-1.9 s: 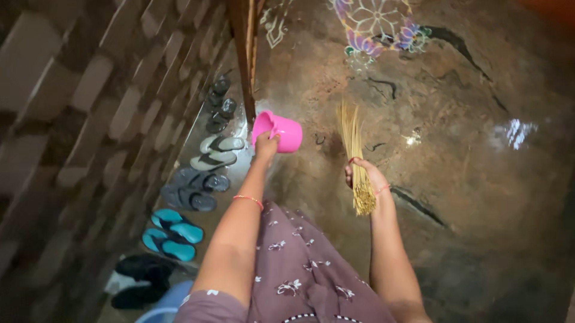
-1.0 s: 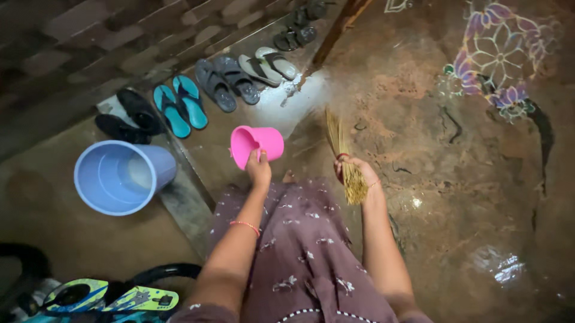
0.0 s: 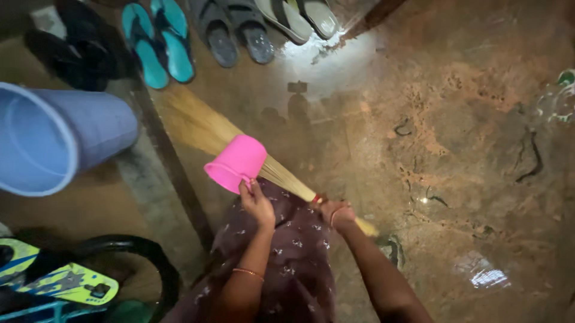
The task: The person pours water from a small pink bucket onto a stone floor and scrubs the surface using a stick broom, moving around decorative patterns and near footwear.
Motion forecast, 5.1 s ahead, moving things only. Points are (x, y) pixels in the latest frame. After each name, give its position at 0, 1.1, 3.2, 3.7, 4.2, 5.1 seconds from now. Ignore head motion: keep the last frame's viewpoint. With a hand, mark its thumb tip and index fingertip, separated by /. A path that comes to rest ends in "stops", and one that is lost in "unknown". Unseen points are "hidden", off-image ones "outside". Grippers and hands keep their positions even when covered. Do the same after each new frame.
pink plastic mug: (236, 163) (278, 91) stops
straw stick broom: (266, 165) (439, 122) (400, 111) (407, 128) (396, 152) (324, 96)
white flip-flop with dark straps: (284, 18) (284, 18) (284, 18) hidden hidden (310, 36)
white flip-flop with dark straps: (316, 14) (316, 14) (316, 14) hidden hidden (348, 16)
left hand: (253, 181)/(251, 177) (291, 113)/(283, 103) (298, 39)/(284, 26) unknown
right hand: (319, 216)/(312, 200) (390, 185)/(402, 170) (355, 158)/(367, 148) (371, 180)/(379, 171) (376, 223)/(381, 211) (361, 193)/(357, 183)

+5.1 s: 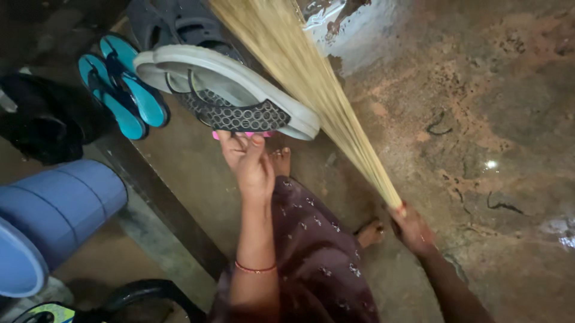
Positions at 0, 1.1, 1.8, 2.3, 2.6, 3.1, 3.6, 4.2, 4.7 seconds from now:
straw stick broom: (328, 103) (368, 85) (327, 126) (404, 116) (485, 75) (539, 25) (481, 91) (401, 132) (481, 165)
white flip-flop with dark straps: (220, 97) (247, 88) (268, 86) (318, 83) (341, 59) (358, 41) (327, 53) (263, 26) (284, 28)
white flip-flop with dark straps: (232, 86) (268, 73) (299, 72) (370, 72) (412, 40) (432, 10) (380, 29) (307, 22) outside
left hand: (259, 131)/(231, 113) (244, 128)/(227, 95) (254, 124)/(241, 90) (293, 118)/(278, 88) (314, 97)/(296, 70) (332, 77)/(314, 53) (315, 82)/(297, 65) (289, 38)/(257, 37) (322, 137)/(297, 125)
right hand: (391, 220)/(385, 208) (388, 187)/(384, 170) (385, 228)/(378, 210) (436, 207)/(434, 202) (482, 152)/(484, 134) (531, 105)/(532, 89) (422, 164)/(434, 141) (414, 227)/(422, 214) (443, 252)/(449, 238)

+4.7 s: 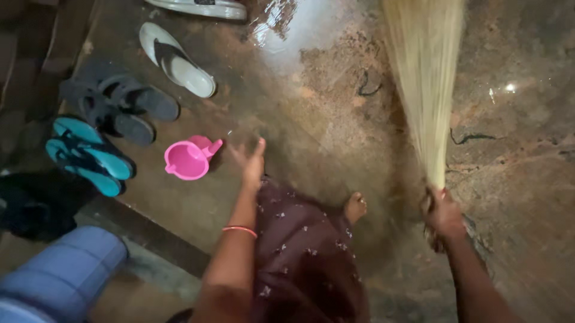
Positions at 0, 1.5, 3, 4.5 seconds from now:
pink plastic mug: (190, 157) (190, 157) (185, 162) (375, 46)
straw stick broom: (429, 103) (437, 135) (392, 38) (427, 44)
left hand: (261, 138)/(240, 134) (353, 200)/(352, 196) (225, 171)/(207, 166) (416, 88)/(384, 76)
right hand: (424, 202)/(426, 185) (484, 218)/(478, 204) (424, 117)/(419, 96) (485, 143)/(471, 126)

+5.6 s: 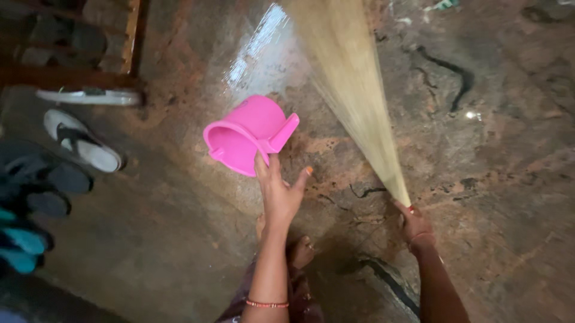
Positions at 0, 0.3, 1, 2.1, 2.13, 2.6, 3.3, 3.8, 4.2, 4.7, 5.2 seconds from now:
pink plastic mug: (249, 134) (272, 144) (213, 147) (230, 136) (230, 136) (237, 153) (199, 135) (176, 49) outside outside outside
straw stick broom: (359, 108) (425, 93) (344, 52) (385, 75) (398, 78) (397, 204) (259, 105) outside outside outside outside
left hand: (310, 170)/(271, 142) (328, 191)/(295, 151) (284, 183)/(245, 157) (291, 174)/(255, 148) (292, 175)/(257, 150) (303, 194)/(267, 171) (271, 154)/(231, 135) (243, 83)/(207, 52) outside outside outside
right hand: (402, 214)/(396, 197) (381, 185)/(391, 170) (309, 113)/(316, 102) (365, 168)/(373, 153) (371, 168)/(380, 153) (338, 231)/(359, 225) (313, 204)/(301, 178) (420, 102)/(413, 78) (342, 89)/(342, 55) (436, 47)/(440, 26) (438, 87)/(451, 58)

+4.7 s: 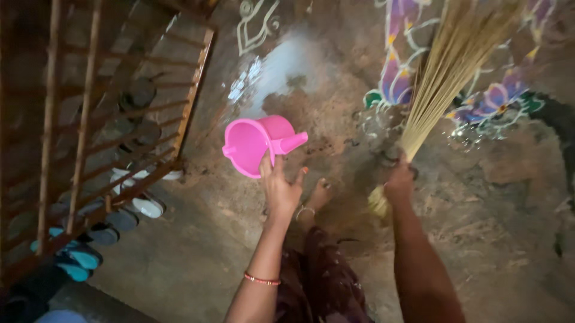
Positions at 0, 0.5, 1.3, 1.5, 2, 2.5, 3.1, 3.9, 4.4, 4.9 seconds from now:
pink plastic mug: (259, 145) (274, 134) (258, 99) (275, 81) (270, 7) (300, 5) outside outside outside (334, 31)
straw stick broom: (431, 99) (403, 116) (400, 63) (335, 58) (462, 67) outside outside outside (538, 34) (459, 96)
left hand: (305, 170)/(281, 147) (320, 165)/(298, 139) (314, 132)/(280, 110) (324, 109)/(292, 87) (326, 51)/(296, 21) (345, 52)/(323, 14) (337, 21)/outside (384, 11)/outside (386, 39)/outside (355, 91)/(355, 47)
right hand: (386, 171)/(391, 155) (387, 192)/(398, 173) (337, 123)/(355, 100) (309, 137)/(320, 124) (406, 132)/(411, 120) (375, 93)/(381, 69) (376, 20)/outside (438, 19)/outside (448, 89)/(464, 75) (419, 157)/(423, 157)

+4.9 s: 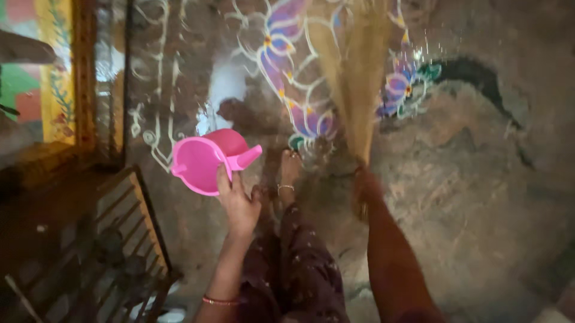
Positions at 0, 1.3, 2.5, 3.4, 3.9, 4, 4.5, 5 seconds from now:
pink plastic mug: (211, 161) (273, 267) (250, 290) (255, 291) (273, 278) (278, 276) (295, 270) (314, 268)
straw stick broom: (359, 103) (380, 193) (340, 242) (390, 199) (395, 202) (385, 203) (342, 227) (399, 197)
left hand: (257, 189)/(234, 164) (308, 282)/(292, 267) (288, 300)/(268, 289) (290, 300)/(270, 288) (306, 291)/(289, 278) (310, 290)/(293, 277) (326, 284)/(311, 272) (344, 279)/(330, 267)
right hand: (355, 170)/(359, 165) (382, 260)/(381, 242) (386, 302)/(379, 282) (369, 221)/(376, 207) (371, 232)/(380, 217) (364, 243)/(371, 225) (386, 267)/(387, 257) (380, 254)/(386, 237)

